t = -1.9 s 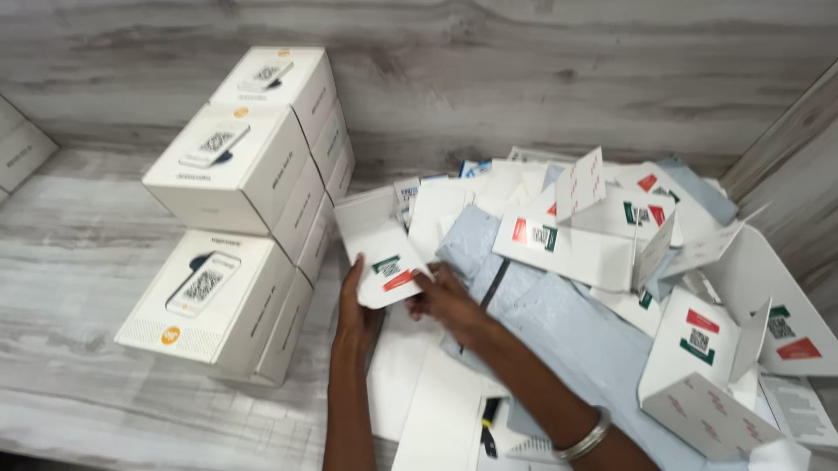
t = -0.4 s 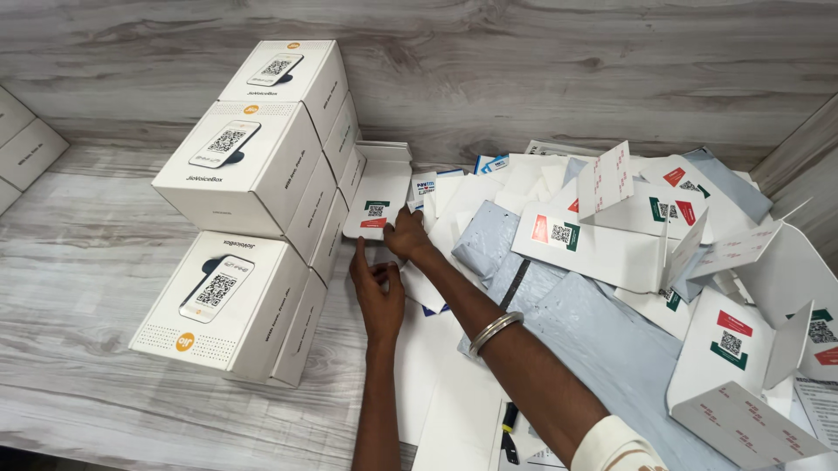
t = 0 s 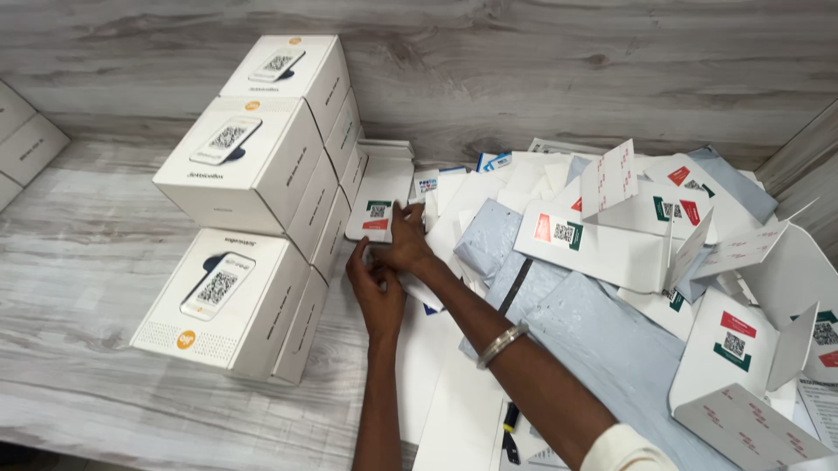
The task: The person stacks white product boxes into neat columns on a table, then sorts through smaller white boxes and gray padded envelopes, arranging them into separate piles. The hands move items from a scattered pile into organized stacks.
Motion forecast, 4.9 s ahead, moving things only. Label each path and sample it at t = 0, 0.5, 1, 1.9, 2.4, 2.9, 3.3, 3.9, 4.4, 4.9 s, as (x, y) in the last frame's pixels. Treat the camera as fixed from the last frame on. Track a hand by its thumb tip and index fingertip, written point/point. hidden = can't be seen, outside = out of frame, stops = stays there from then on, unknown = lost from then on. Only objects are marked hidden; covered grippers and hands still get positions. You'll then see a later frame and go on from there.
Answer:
white QR code stand: (380, 199) (381, 194) (413, 194) stops
white QR code stand: (648, 204) (648, 204) (648, 204) (534, 211) (433, 247) (443, 249) (444, 253) (443, 252) (445, 299) (450, 309)
white QR code stand: (593, 245) (593, 245) (593, 245) (593, 245) (593, 245) (603, 246) (585, 246) (571, 233) (441, 226) (417, 242)
left hand: (385, 268)/(365, 236) (383, 263)/(370, 243) (408, 272)/(390, 247) (450, 272)/(458, 262) (427, 263)/(451, 249) (440, 267)/(463, 248) (448, 285)/(479, 255) (447, 282)/(474, 254) (400, 259)/(430, 243) (370, 269)/(414, 240)
right hand: (375, 247)/(400, 204) (375, 246)/(367, 223) (545, 192)/(561, 164) (528, 244)/(539, 201) (518, 265)/(517, 231) (669, 225)/(682, 196) (652, 231)/(637, 221) (622, 246)/(627, 215) (490, 245)/(497, 218) (470, 287)/(469, 271)

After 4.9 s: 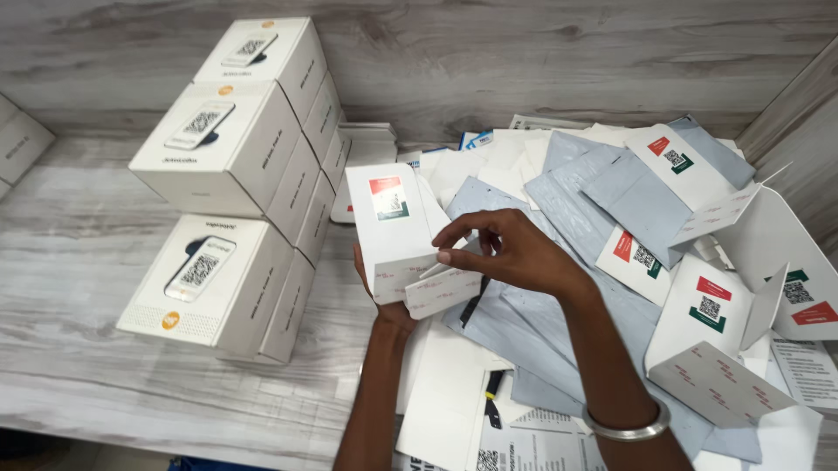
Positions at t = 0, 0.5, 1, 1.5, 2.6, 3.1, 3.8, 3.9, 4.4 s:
white QR code stand: (395, 225) (390, 233) (385, 266) (376, 265) (360, 207) (364, 181) (365, 179) (366, 178) (368, 173)
left hand: (352, 255)/(396, 224) (378, 247)/(406, 222) (354, 260)/(383, 214) (379, 278)/(353, 218) (351, 247)/(317, 238) (367, 223)/(328, 211) (363, 218)/(338, 219) (363, 220)/(339, 222) (388, 211)/(372, 197)
right hand: (441, 263)/(442, 249) (461, 269)/(459, 211) (456, 281)/(441, 270) (443, 317)/(441, 218) (513, 265)/(504, 193) (517, 270)/(502, 204) (524, 268)/(509, 200) stops

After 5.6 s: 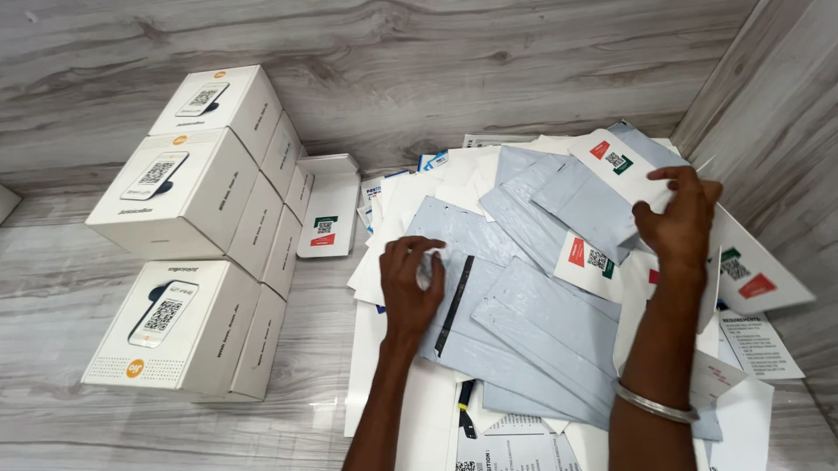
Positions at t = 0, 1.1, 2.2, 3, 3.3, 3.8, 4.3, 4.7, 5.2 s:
white QR code stand: (735, 259) (458, 306) (451, 307) hidden hidden hidden hidden hidden hidden
white QR code stand: (640, 314) (640, 314) (514, 260) (454, 315) (443, 316) (429, 318) stops
white QR code stand: (596, 266) (596, 266) (596, 266) (596, 266) (596, 266) (596, 266) (596, 266) (676, 319) (489, 351)
left hand: (436, 259)/(441, 246) (417, 276)/(466, 250) (403, 263)/(463, 256) (415, 273)/(451, 266) (406, 271)/(452, 267) (388, 270)/(458, 262) (383, 271)/(452, 262) (387, 271)/(456, 258) (397, 274)/(462, 266)
right hand: (639, 210)/(655, 176) (542, 209)/(549, 185) (554, 305)/(550, 284) (469, 227)/(466, 233) (461, 234)/(461, 234) (513, 266)/(539, 225) (706, 302)/(748, 265) (780, 265)/(804, 252) (512, 276)/(509, 261)

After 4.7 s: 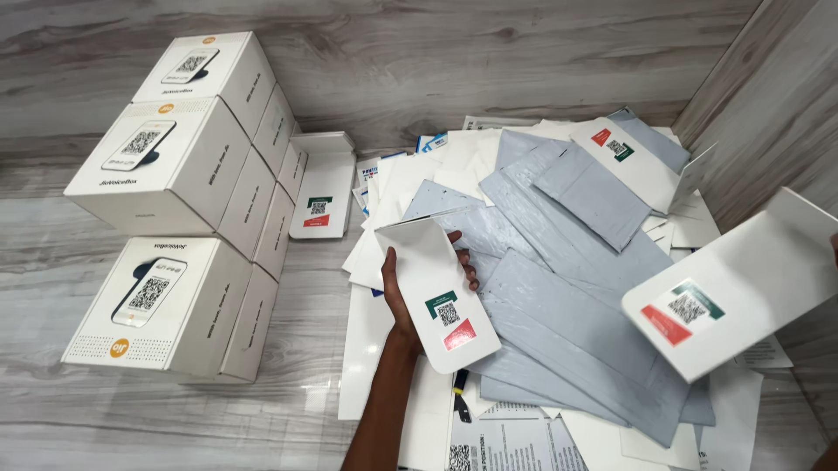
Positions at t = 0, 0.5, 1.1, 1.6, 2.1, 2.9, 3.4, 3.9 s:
white QR code stand: (727, 290) (502, 327) (442, 307) (443, 305) (445, 298) hidden hidden hidden
white QR code stand: (634, 162) (634, 162) (634, 162) (634, 162) (639, 160) (464, 310) (450, 296) (445, 299)
left hand: (389, 246)/(459, 236) (398, 250)/(464, 244) (390, 251)/(464, 247) (399, 247)/(471, 250) (384, 245)/(469, 241) (395, 246)/(442, 233) (401, 250)/(441, 240) (400, 251)/(444, 248)
right hand: (781, 251)/(805, 239) (520, 253)/(518, 238) (465, 231)/(462, 225) (548, 174)/(567, 152) (672, 181)/(716, 157) (483, 240)/(483, 227) (461, 229)/(465, 204) (444, 231)/(441, 211)

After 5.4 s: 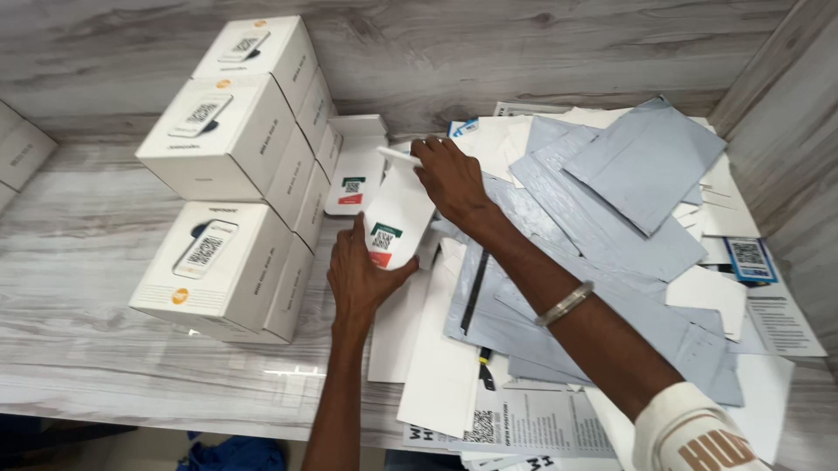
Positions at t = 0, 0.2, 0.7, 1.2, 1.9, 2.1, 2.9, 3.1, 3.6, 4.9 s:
white QR code stand: (397, 213) (372, 225) (358, 166) (362, 158) (364, 156) (362, 155) (381, 160) stops
gray padded envelope: (646, 165) (646, 165) (646, 165) (646, 165) (646, 165) (646, 165) (641, 154) (638, 153) (638, 156) (590, 145)
left hand: (415, 267)/(358, 214) (394, 273)/(337, 230) (390, 200)/(323, 183) (387, 192)/(335, 176) (383, 189)/(365, 179) (380, 189)/(362, 179) (521, 221)/(522, 207) (558, 231)/(559, 210) (570, 240)/(571, 219) (553, 172)/(517, 146)
right hand: (414, 168)/(414, 147) (412, 180)/(425, 162) (450, 177)/(453, 173) (562, 118)/(564, 114) (589, 125)/(589, 119) (604, 128)/(604, 122) (642, 175)/(705, 171) (654, 175)/(696, 180) (651, 178)/(689, 170) (618, 148)/(632, 119)

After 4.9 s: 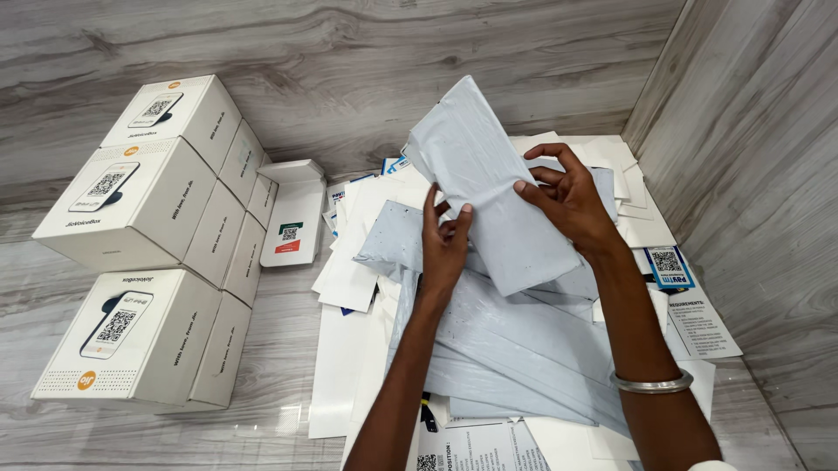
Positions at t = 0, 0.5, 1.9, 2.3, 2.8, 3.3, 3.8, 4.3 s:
gray padded envelope: (494, 187) (469, 198) (462, 228) (469, 234) (457, 247) (448, 260) (449, 257) hidden
gray padded envelope: (524, 240) (524, 240) (524, 240) (524, 240) (524, 240) (533, 232) (538, 181) (451, 243)
left hand: (468, 213)/(438, 189) (411, 184)/(425, 187) (421, 210)/(425, 193) (436, 222)/(430, 203) (432, 223)/(441, 226) (421, 233)/(426, 238) (420, 230)/(423, 225) (424, 226)/(428, 222)
right hand: (516, 188)/(528, 160) (508, 196)/(508, 174) (474, 202)/(466, 205) (478, 198)/(473, 202) (497, 194)/(481, 202) (528, 234)/(561, 207) (542, 177)/(559, 170) (450, 226)/(467, 211)

